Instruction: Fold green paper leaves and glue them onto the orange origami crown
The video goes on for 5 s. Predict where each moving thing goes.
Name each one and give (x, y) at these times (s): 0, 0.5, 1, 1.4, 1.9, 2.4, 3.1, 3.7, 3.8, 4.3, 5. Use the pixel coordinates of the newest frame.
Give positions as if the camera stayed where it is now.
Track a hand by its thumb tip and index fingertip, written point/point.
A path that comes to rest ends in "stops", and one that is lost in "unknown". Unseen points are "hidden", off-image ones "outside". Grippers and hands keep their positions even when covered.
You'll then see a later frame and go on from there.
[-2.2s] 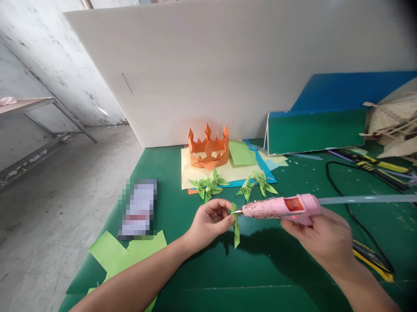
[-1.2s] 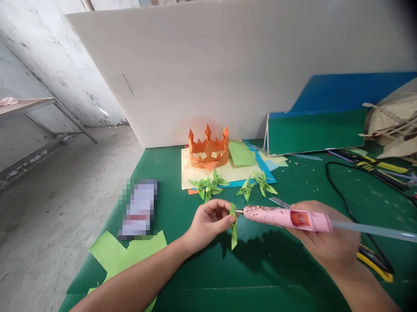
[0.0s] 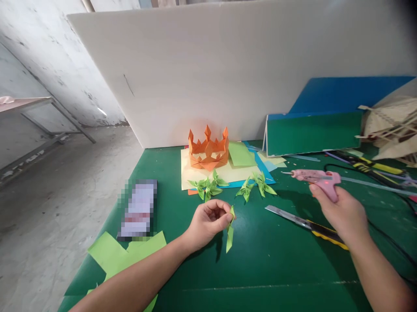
pink hot glue gun: (319, 179) (309, 190) (306, 190) (304, 191) (309, 192) stops
folded green paper leaf: (231, 225) (232, 230) (233, 233) (236, 227) (241, 221) (243, 225) (236, 208) (227, 204) hidden hidden hidden
folded green paper leaf: (246, 189) (246, 189) (246, 189) (246, 189) (246, 189) (246, 189) (246, 189) (236, 191) (231, 199) (226, 201) (231, 205)
left hand: (236, 215)/(229, 217) (238, 219)/(231, 222) (239, 221)/(235, 224) (239, 217)/(235, 217) (242, 228)/(243, 219) (245, 235)/(248, 215) (229, 211)/(231, 209) (234, 212)/(234, 198) (234, 211)/(231, 193) (231, 209)/(223, 191) (237, 211)/(229, 199)
right hand: (310, 189)/(317, 195) (307, 199)/(317, 206) unknown

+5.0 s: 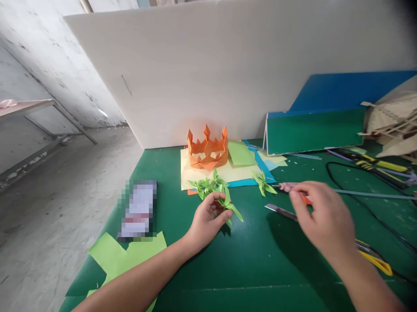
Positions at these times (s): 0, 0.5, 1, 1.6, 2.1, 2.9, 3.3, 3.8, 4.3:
pink hot glue gun: (301, 190) (306, 193) (299, 194) (285, 198) (284, 202) (292, 200) (297, 200) (302, 189) (294, 200)
folded green paper leaf: (228, 206) (231, 212) (235, 216) (236, 217) (237, 218) (235, 219) (235, 220) (236, 225) (237, 220)
left hand: (234, 212)/(226, 200) (237, 213)/(229, 206) (240, 220)/(234, 211) (240, 221)/(235, 209) (240, 223)/(237, 211) (238, 225)/(237, 211) (238, 225)/(238, 211) (238, 231)/(239, 214) (238, 226)/(239, 210)
right hand: (291, 197)/(289, 194) (310, 202)/(312, 200) unknown

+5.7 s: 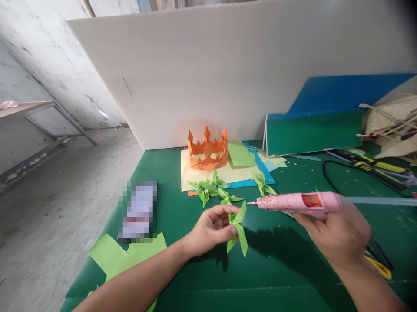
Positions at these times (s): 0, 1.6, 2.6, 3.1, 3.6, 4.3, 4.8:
pink hot glue gun: (305, 203) (305, 194) stops
folded green paper leaf: (237, 224) (237, 222) (240, 224) (241, 226) (243, 229) (243, 233) (243, 229)
left hand: (239, 231)/(241, 214) (243, 228)/(237, 211) (250, 236)/(244, 219) (251, 237)/(246, 221) (251, 237)/(247, 224) (249, 244)/(248, 227) (250, 239)/(244, 224)
right hand: (291, 206)/(305, 207) (283, 203)/(289, 198) (255, 227)/(247, 226) (255, 227)/(254, 234) (256, 227)/(255, 235) (254, 228)/(254, 236) (256, 226)/(255, 231)

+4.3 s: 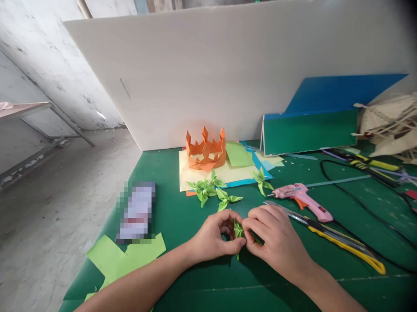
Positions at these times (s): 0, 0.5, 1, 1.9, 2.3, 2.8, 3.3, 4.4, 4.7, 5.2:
folded green paper leaf: (238, 231) (239, 228) (238, 229) (238, 224) (237, 225) (232, 231) (231, 233) (237, 219) stops
left hand: (244, 242)/(243, 226) (245, 237)/(240, 223) (248, 234)/(239, 222) (247, 227)/(237, 218) (246, 232)/(239, 220) (238, 233)/(240, 229) (234, 230)/(237, 231) (232, 222)/(231, 220) stops
right hand: (249, 226)/(249, 234) (251, 225)/(250, 230) (251, 221)/(247, 227) (251, 218)/(249, 225) (253, 219)/(250, 226) (254, 224)/(248, 230) (250, 225)/(243, 230) (241, 227)/(238, 215) stops

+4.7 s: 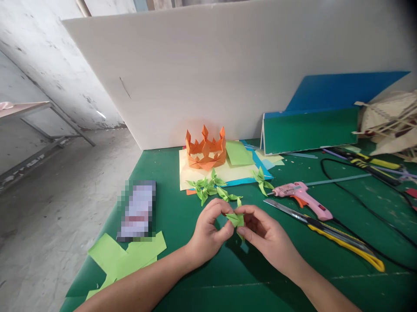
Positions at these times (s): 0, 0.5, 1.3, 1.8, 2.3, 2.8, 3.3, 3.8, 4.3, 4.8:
pink hot glue gun: (297, 192) (297, 192) (297, 192) (297, 192) (297, 192) (297, 192) (297, 192) (297, 192) (302, 185) (277, 191)
folded green paper leaf: (235, 219) (236, 217) (220, 203) (207, 200) (209, 198) (216, 195) stops
folded green paper leaf: (261, 179) (261, 179) (261, 179) (256, 181) (258, 203) (230, 213) (233, 218) (236, 219) (233, 217) (234, 214)
left hand: (231, 220)/(232, 220) (232, 221)/(230, 218) (213, 205)/(214, 204) (210, 199)/(209, 198) (210, 192)/(210, 184) (237, 216)/(224, 200) (243, 226)/(228, 211) (241, 221)/(232, 213) (239, 218)/(230, 210) (241, 219)/(233, 208)
right hand: (238, 226)/(235, 215) (240, 223)/(236, 213) (271, 192)/(264, 183) (259, 175)/(252, 172) (265, 215)/(259, 192) (244, 233)/(237, 207) (251, 227)/(246, 227) (301, 200)/(310, 197) (311, 200)/(308, 196) (273, 204)/(284, 204)

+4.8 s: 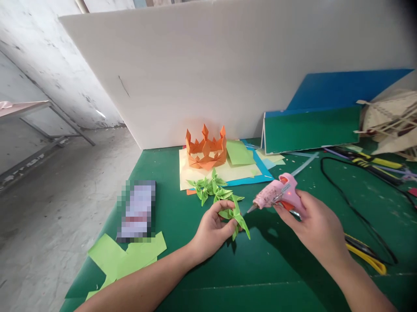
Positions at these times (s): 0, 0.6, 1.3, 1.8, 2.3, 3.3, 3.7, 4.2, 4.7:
pink hot glue gun: (280, 192) (277, 195) (284, 195) (289, 194) (301, 190) (292, 183) (306, 184) (301, 186) (303, 178)
folded green paper leaf: (237, 216) (238, 219) (238, 222) stops
left hand: (243, 221)/(234, 209) (245, 222)/(237, 211) (246, 227)/(240, 215) (247, 229)/(241, 217) (245, 230)/(241, 217) (239, 225)/(237, 210) (239, 228)/(236, 212) stops
right hand: (276, 205)/(288, 205) (278, 208)/(284, 201) (285, 205)/(291, 204) (286, 203)/(297, 206) (292, 205)/(306, 208) (300, 195)/(300, 192) (317, 194)/(313, 195) (314, 196)/(312, 192) (317, 191)/(307, 189)

